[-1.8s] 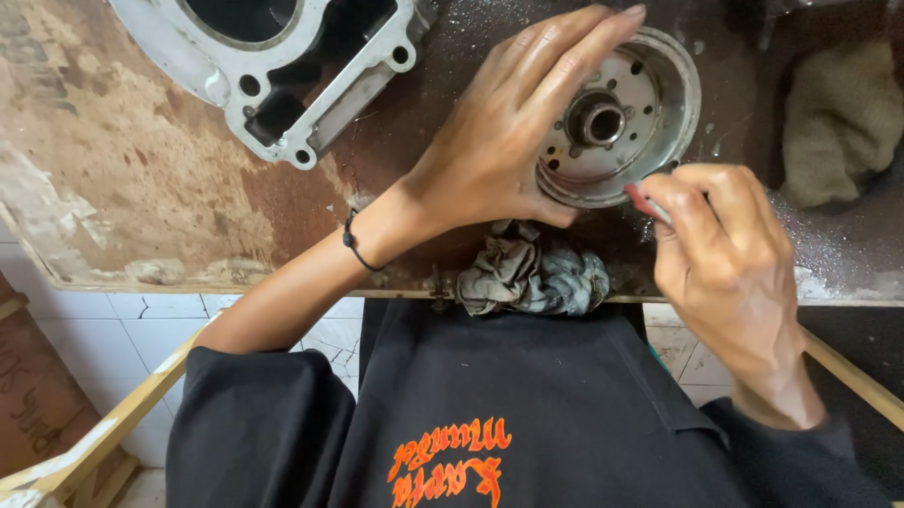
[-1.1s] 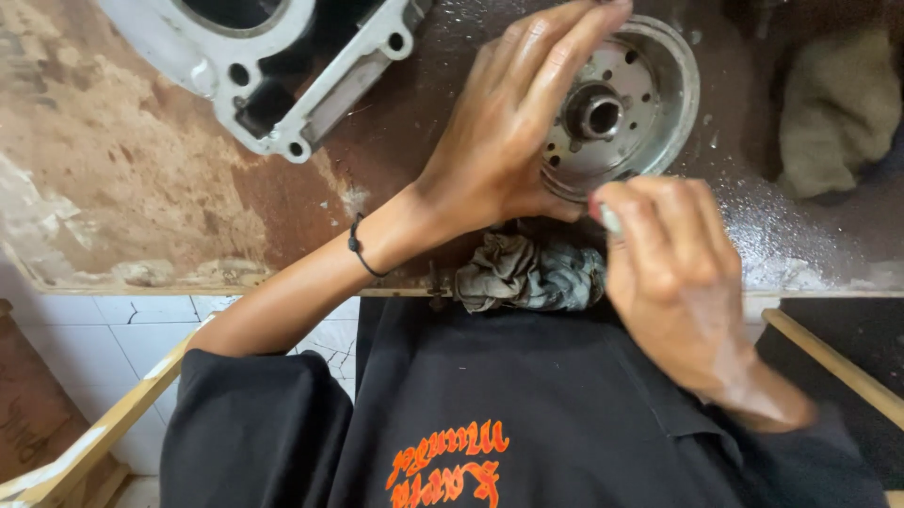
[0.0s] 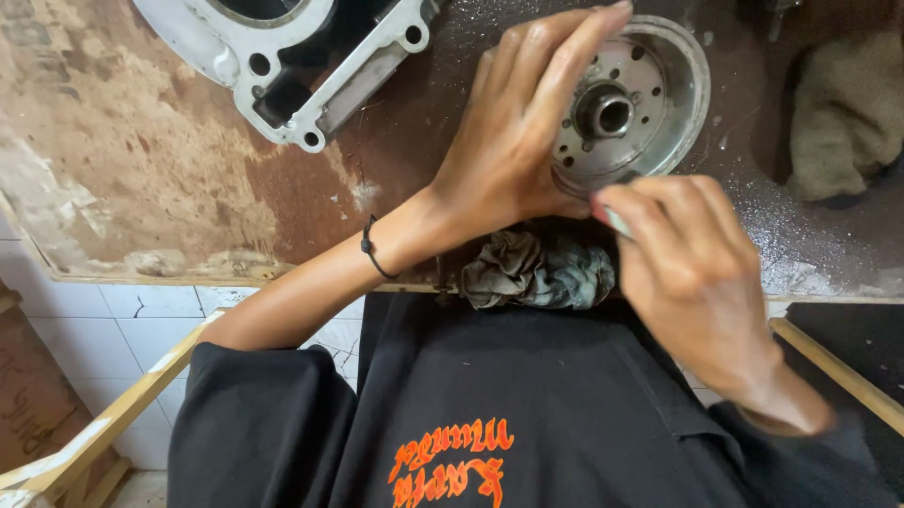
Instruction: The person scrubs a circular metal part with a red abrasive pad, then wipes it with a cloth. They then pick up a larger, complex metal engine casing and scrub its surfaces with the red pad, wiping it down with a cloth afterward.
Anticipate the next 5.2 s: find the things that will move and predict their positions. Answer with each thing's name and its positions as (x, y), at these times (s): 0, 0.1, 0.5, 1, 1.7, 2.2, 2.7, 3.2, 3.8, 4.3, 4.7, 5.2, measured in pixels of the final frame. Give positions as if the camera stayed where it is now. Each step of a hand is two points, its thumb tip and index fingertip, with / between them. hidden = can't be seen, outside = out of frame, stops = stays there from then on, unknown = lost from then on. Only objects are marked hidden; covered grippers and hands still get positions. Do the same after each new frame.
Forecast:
round metal flywheel rotor: (623, 110) (625, 107) (610, 111) (609, 101) (603, 107) (592, 98) (594, 110) (599, 111) (597, 112) (593, 119) (600, 126) (591, 116)
red abrasive pad: (612, 216) (620, 225) (612, 61) (613, 69) (549, 104) (628, 26) (554, 48) (622, 41) (566, 44) (578, 36) (572, 49) (599, 44)
left hand: (616, 206)/(612, 12) (585, 205)/(622, 2) (592, 226)/(489, 93) (547, 119)/(528, 44) (529, 137)/(515, 45) (609, 216)/(612, 178) (571, 215)/(597, 186) (565, 213)/(594, 184) (564, 211)/(594, 189) (545, 211)/(579, 185) (531, 217)/(563, 189) (543, 223)/(579, 185)
right hand: (621, 224)/(611, 200) (637, 240)/(610, 209) (624, 70)/(624, 62) (621, 68)/(622, 52) (582, 109)/(542, 74) (668, 58)/(639, 26) (604, 81)/(543, 52) (663, 79)/(629, 52) (595, 71)/(569, 60) (623, 66)/(573, 45) (625, 72)/(561, 65) (629, 74)/(581, 45)

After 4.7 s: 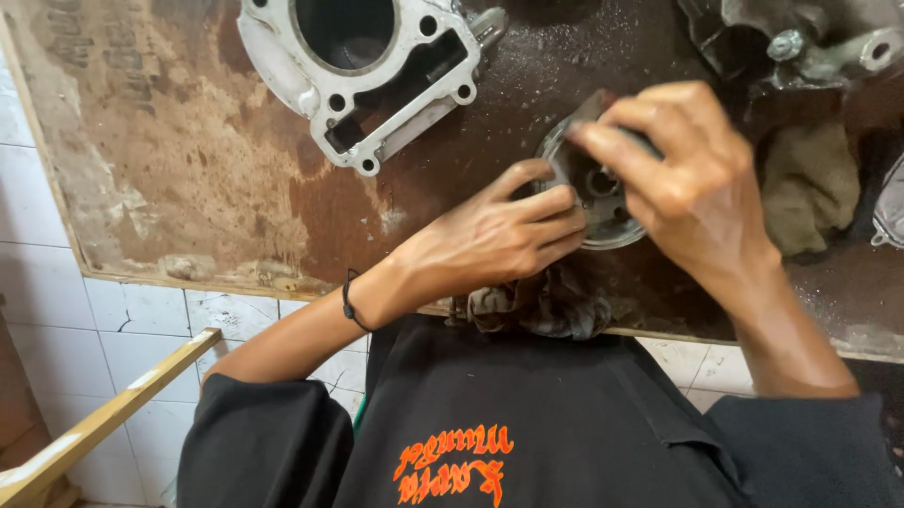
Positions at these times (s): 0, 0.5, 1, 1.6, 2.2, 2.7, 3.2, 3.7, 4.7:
round metal flywheel rotor: (607, 178) (602, 169) (606, 168) (618, 169) (616, 170) (619, 160) stops
red abrasive pad: (593, 117) (614, 116) (579, 138) (558, 173) (556, 213) (620, 119) (633, 103) (624, 100) (595, 103)
left hand: (545, 248)/(573, 227) (555, 254)/(588, 224) (547, 255)/(567, 236) (570, 226)/(523, 128) (564, 216)/(548, 106) (597, 228)/(572, 88) (603, 231)/(569, 93) (606, 228)/(563, 98) (589, 228)/(565, 99)
right hand: (632, 139)/(584, 128) (635, 140)/(601, 115) (613, 191)/(565, 167) (618, 200)/(578, 185) (595, 264)/(560, 243) (622, 142)/(626, 124) (632, 128)/(648, 118) (626, 126)/(635, 116) (607, 127)/(611, 122)

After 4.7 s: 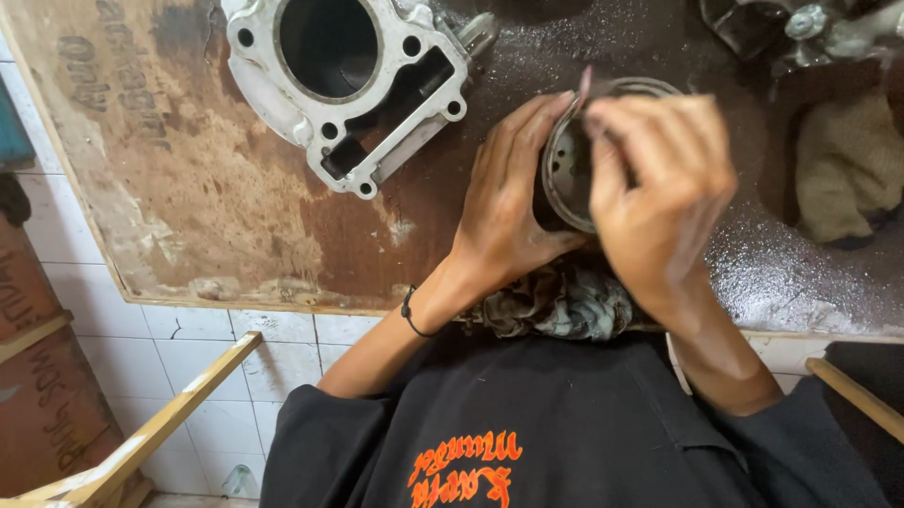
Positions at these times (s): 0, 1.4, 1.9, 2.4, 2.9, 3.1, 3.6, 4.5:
red abrasive pad: (588, 99) (583, 165) (584, 159) (621, 129) (610, 161) (589, 188) (615, 146) (602, 135)
left hand: (594, 227)/(554, 99) (582, 224)/(578, 82) (573, 222)/(595, 86) (555, 217)/(614, 90) (550, 203)/(632, 86) (543, 198)/(633, 83) (593, 252)/(546, 106) (576, 238)/(571, 93)
right hand: (603, 123)/(605, 117) (600, 196)/(569, 175) (601, 175)/(574, 162) (632, 146)/(595, 135) (616, 163)/(593, 169) (613, 198)/(570, 193) (637, 155)/(581, 138) (661, 143)/(600, 111)

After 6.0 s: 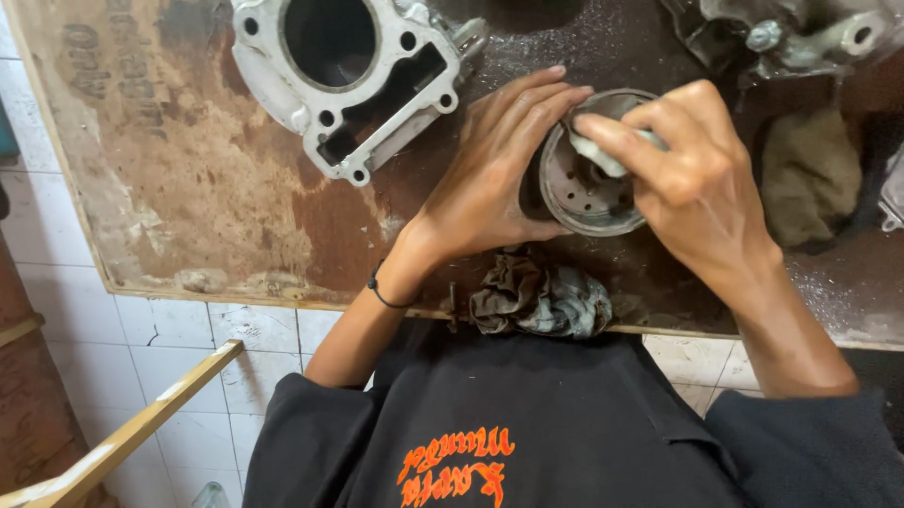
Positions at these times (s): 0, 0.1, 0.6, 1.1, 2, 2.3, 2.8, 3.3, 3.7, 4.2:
round metal flywheel rotor: (610, 162) (607, 163) (610, 168) (609, 166) (623, 165) (626, 174) (642, 181) stops
red abrasive pad: (600, 147) (580, 175) (579, 204) (597, 248) (596, 239) (615, 253) (662, 243) (757, 215) (685, 200) (711, 190)
left hand: (569, 225)/(580, 90) (566, 228)/(577, 92) (566, 228)/(587, 94) (558, 224)/(592, 93) (549, 219)/(540, 186) (542, 212)/(540, 191) (575, 241)/(614, 191) (587, 262)/(603, 222) (621, 256)/(688, 106) (595, 253)/(702, 130)
right hand: (640, 138)/(591, 121) (606, 162)/(567, 149) (614, 195)/(562, 182) (632, 239)/(578, 230) (631, 229)/(581, 217) (641, 253)/(599, 233) (699, 253)/(647, 217) (780, 230)/(759, 197) (701, 229)/(666, 213) (717, 222)/(682, 208)

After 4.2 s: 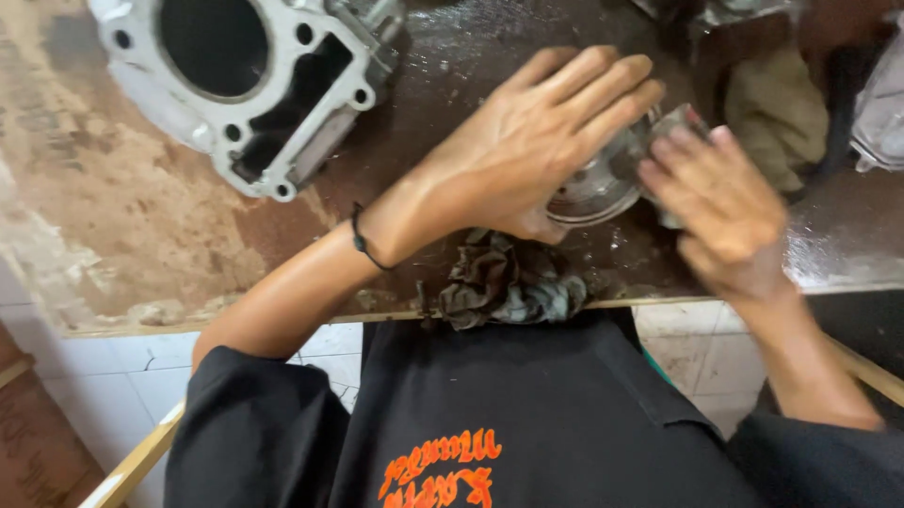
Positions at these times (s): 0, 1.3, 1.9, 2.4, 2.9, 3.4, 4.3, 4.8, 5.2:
round metal flywheel rotor: (590, 150) (570, 164) (549, 169) (547, 170) (552, 170) (557, 170) (577, 171) (561, 169) (570, 166)
red abrasive pad: (675, 144) (711, 174) (592, 152) (569, 128) (525, 146) (528, 140) (509, 172) (540, 128) (500, 169)
left hand: (558, 227)/(651, 81) (569, 162)/(534, 82) (503, 165)/(470, 171) (505, 164)/(482, 164) (504, 166)/(483, 166) (508, 170)/(487, 174) (517, 206)/(496, 177) (516, 180)/(489, 191) (513, 198)/(492, 180)
right hand: (685, 178)/(646, 168) (680, 172)/(700, 156) (633, 189)/(610, 128) (609, 145)/(590, 121) (558, 161)/(542, 132) (573, 144)/(553, 113) (547, 185)/(531, 149) (572, 151)/(562, 117) (538, 192)/(516, 158)

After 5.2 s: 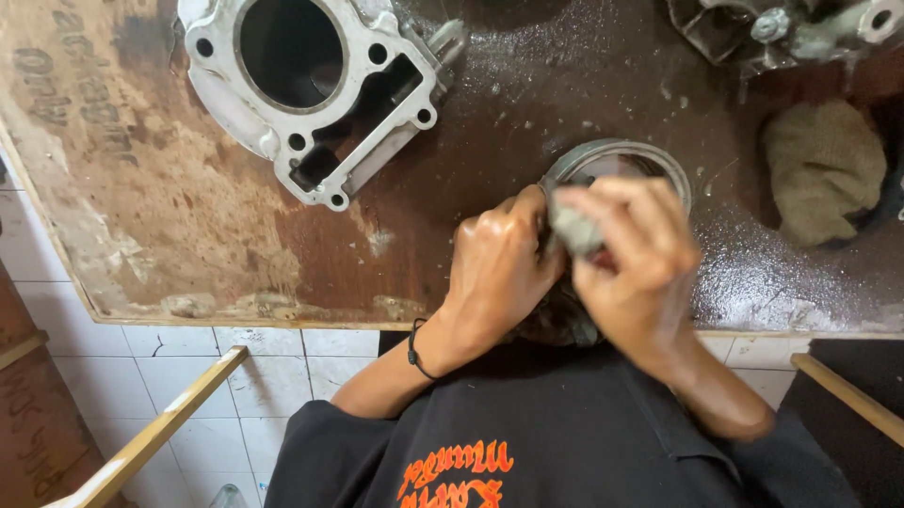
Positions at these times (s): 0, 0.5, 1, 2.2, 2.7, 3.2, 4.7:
red abrasive pad: (576, 226) (594, 248) (771, 200) (680, 173) (680, 173) (680, 173) (669, 237)
olive-brown cloth: (825, 172) (825, 172) (825, 172) (634, 185) (687, 216) (821, 176) (818, 194)
left hand: (555, 234)/(537, 216) (560, 233)/(543, 221) (568, 241)/(540, 177) (589, 283)/(554, 159) (585, 275)/(562, 160) (558, 286)/(580, 267) (581, 266)/(582, 234)
right hand: (581, 231)/(568, 200) (590, 242)/(577, 218) (748, 190)/(737, 174) (596, 189)/(614, 166) (633, 320)/(594, 296) (811, 210)/(817, 164) (664, 265)/(646, 254)

